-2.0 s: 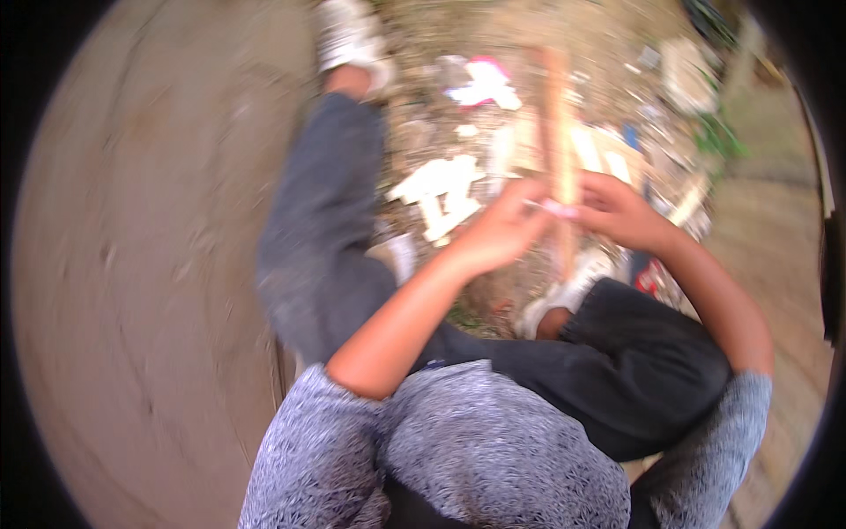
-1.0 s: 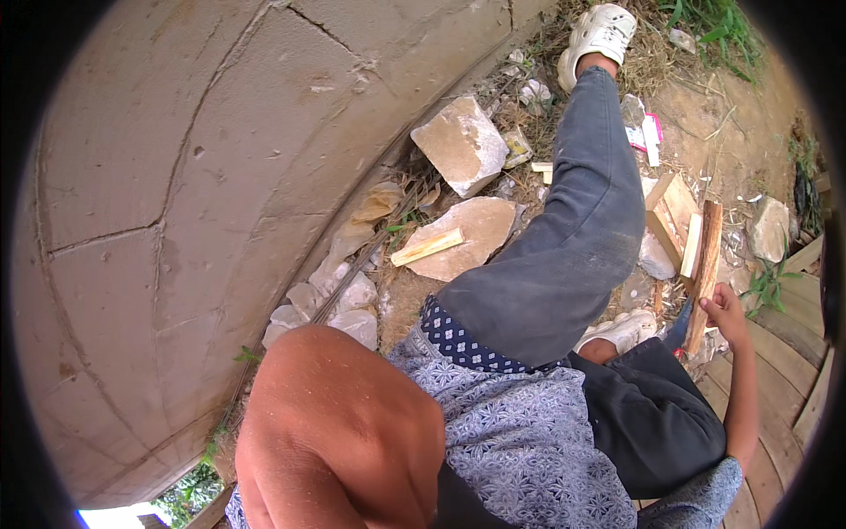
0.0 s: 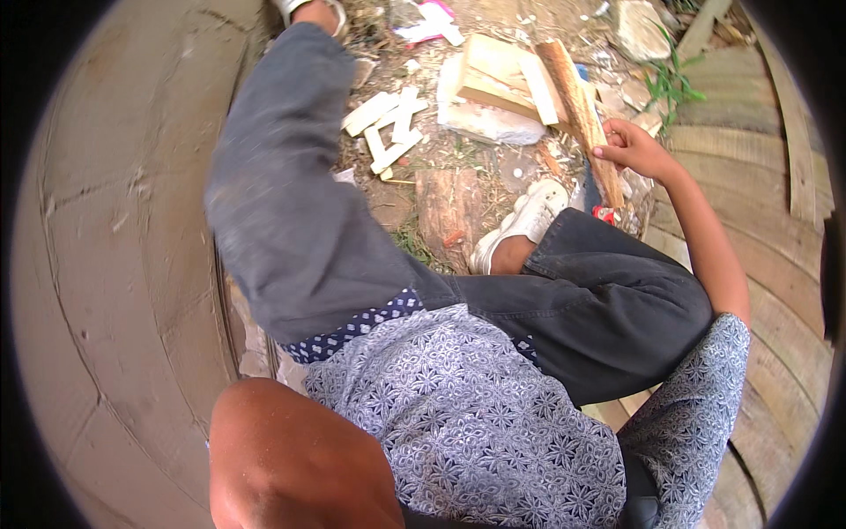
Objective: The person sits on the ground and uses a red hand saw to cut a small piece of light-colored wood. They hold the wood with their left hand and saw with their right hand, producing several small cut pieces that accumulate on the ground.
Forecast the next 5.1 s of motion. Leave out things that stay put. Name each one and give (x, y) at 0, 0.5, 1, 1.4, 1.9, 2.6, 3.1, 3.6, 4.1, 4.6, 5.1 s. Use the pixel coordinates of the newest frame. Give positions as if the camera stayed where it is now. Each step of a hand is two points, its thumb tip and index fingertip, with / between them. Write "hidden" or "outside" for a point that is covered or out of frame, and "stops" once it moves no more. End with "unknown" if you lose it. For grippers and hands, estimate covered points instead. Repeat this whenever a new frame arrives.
long wooden stick with bark side: (582, 122) (573, 124) (525, 150) (491, 199) (506, 89) (515, 102) (521, 107) stops
short pale wood slat: (368, 112) (368, 112) (368, 112) (369, 102) (368, 99) (501, 6) (503, 11) (500, 17) (495, 20) stops
left hand: outside (505, 198)/(507, 208) (388, 147)/(368, 106) (376, 141)/(362, 103) (365, 110)/(358, 100) (498, 14)/outside (508, 27)/outside (509, 30)/(496, 24) (508, 30)/(500, 25) (506, 27)/(496, 24) (501, 28)/(490, 24)
right hand: (598, 151)/(602, 142) (589, 151)/(582, 143) (563, 181)/(556, 164) (520, 201)/(508, 188) (512, 120)/(528, 108) (518, 128)/(534, 115) (524, 134)/(536, 116) (532, 133)/(536, 116) stops

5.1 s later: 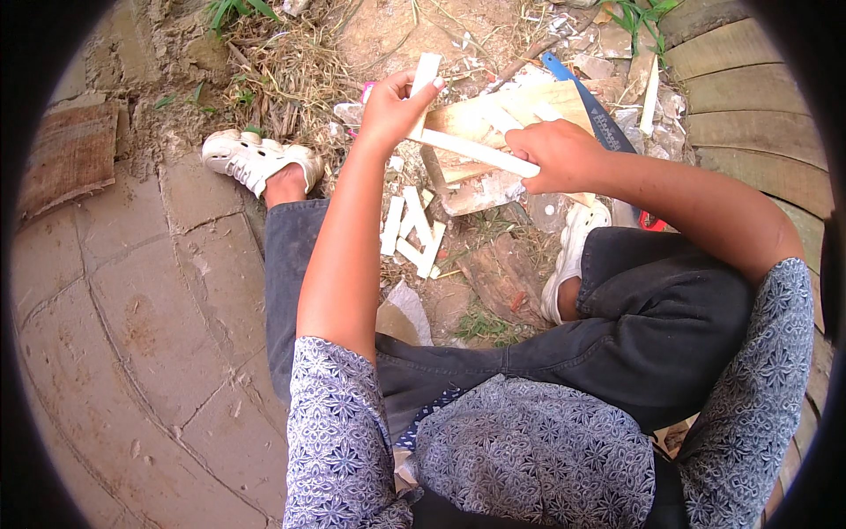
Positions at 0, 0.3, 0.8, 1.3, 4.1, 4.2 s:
short pale wood slat: (422, 95) (423, 95) (416, 106) (404, 142) (412, 147) (411, 149)
left hand: (439, 86)/(429, 82) (440, 88)/(431, 83) (424, 97)/(426, 97) (418, 154)/(419, 131) (426, 169)/(441, 162) (426, 171)/(439, 164)

